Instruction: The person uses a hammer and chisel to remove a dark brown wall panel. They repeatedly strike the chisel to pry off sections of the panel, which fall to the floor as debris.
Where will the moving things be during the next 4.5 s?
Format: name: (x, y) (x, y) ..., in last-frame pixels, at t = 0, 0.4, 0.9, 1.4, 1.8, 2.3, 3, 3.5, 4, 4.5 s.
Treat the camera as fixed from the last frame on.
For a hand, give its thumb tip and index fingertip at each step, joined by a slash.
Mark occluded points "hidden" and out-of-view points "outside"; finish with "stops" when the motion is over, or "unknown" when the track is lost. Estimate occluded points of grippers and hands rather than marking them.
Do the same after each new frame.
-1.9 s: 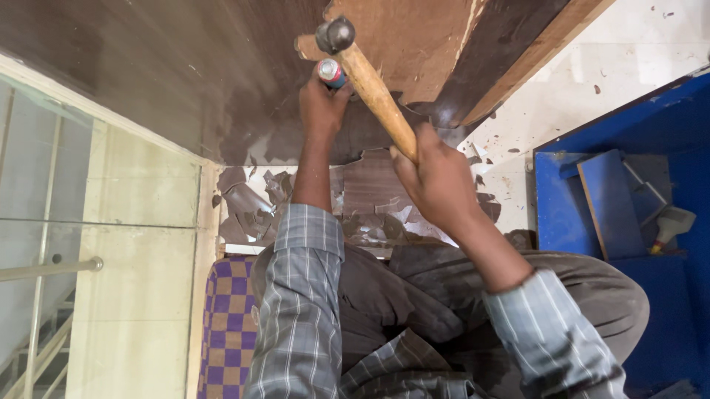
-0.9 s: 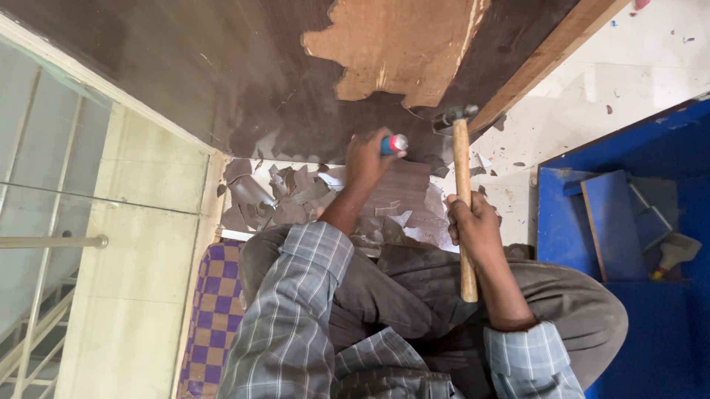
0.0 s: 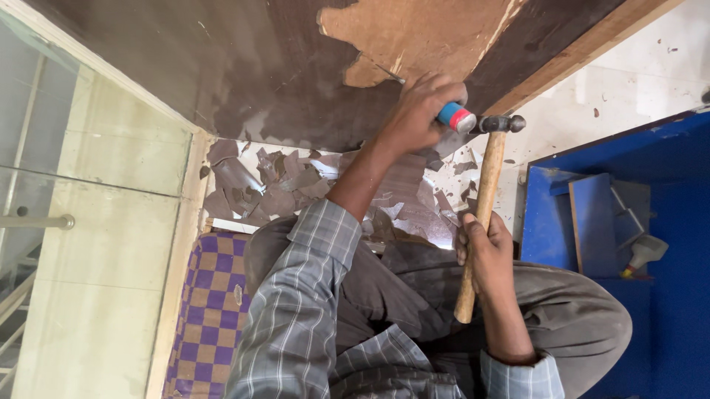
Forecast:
ball-peen hammer with wooden handle: (485, 205) (486, 205) (541, 195) (552, 200) (505, 192) (479, 191) (512, 201) (535, 201) (530, 193) (527, 195)
chisel with blue and red handle: (427, 100) (427, 89) (429, 76) (423, 82) (424, 80) (417, 82) (435, 86) stops
left hand: (453, 122)/(457, 105) (452, 118)/(455, 95) (454, 92)/(458, 73) (452, 105)/(452, 86) (462, 106)/(455, 85) (449, 99)/(447, 77) (467, 115)/(464, 91) (480, 115)/(473, 92) (465, 114)/(465, 94) (467, 110)/(471, 94)
right hand: (467, 215)/(467, 223) (469, 216)/(467, 224) (498, 223)/(497, 227) (495, 225)/(492, 228) (473, 217)/(474, 221) (461, 214)/(461, 218) (484, 225)/(483, 230) (491, 226)/(491, 231) (495, 219)/(495, 221) (493, 220)/(492, 222)

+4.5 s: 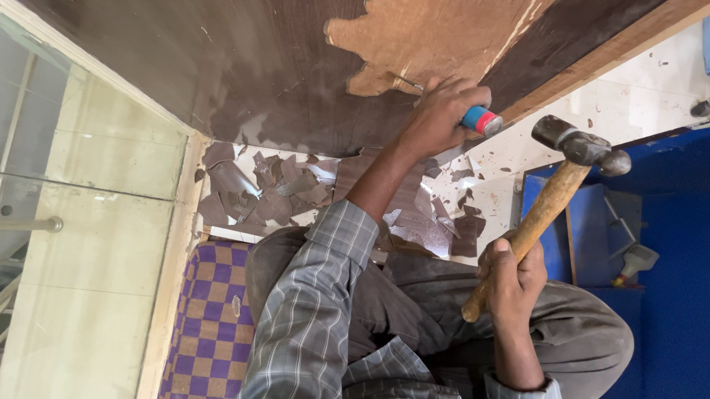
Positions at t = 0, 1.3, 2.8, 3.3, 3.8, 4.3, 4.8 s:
ball-peen hammer with wooden handle: (538, 218) (551, 220) (532, 216) (540, 222) (512, 215) (527, 218) (513, 218)
left hand: (476, 127)/(482, 112) (480, 125)/(477, 105) (486, 120)/(488, 101) (485, 114)/(487, 97) (475, 113)/(474, 96) (484, 117)/(481, 96) (477, 116)/(477, 97)
right hand: (503, 242)/(502, 244) (509, 244)/(508, 246) (504, 239)/(504, 245) (506, 241)/(508, 245) (489, 236)/(493, 244) (497, 240)/(499, 249) (487, 235)/(493, 239)

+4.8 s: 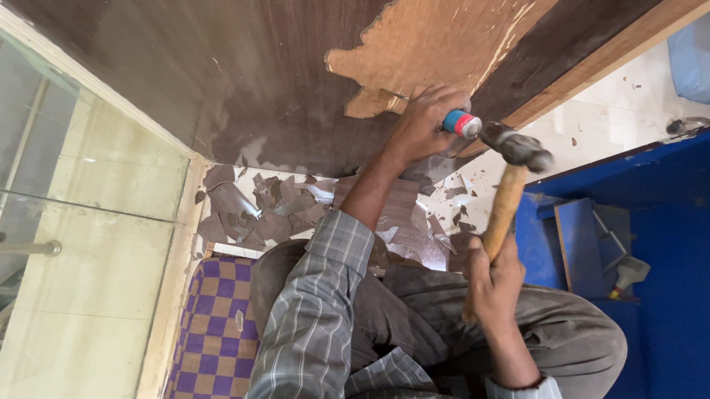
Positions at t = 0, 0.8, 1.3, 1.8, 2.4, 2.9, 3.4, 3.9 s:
ball-peen hammer with wooden handle: (500, 222) (502, 219) (480, 218) (498, 217) (524, 225) (514, 230) (497, 237) (518, 227)
chisel with blue and red handle: (432, 112) (426, 114) (418, 116) (423, 117) (452, 137) (454, 142) (455, 136) (455, 128)
left hand: (462, 130)/(460, 114) (454, 131)/(453, 115) (444, 127)/(443, 111) (448, 137)/(451, 113) (465, 154)/(480, 138) (465, 158)/(482, 143) (470, 150)/(482, 140) (466, 144)/(478, 130)
right hand: (477, 239)/(483, 243) (482, 238)/(484, 246) (465, 234)/(467, 239) (480, 231)/(480, 239) (502, 242)/(502, 249) (496, 243)/(494, 251) (480, 245)/(477, 254) (492, 243)/(489, 249)

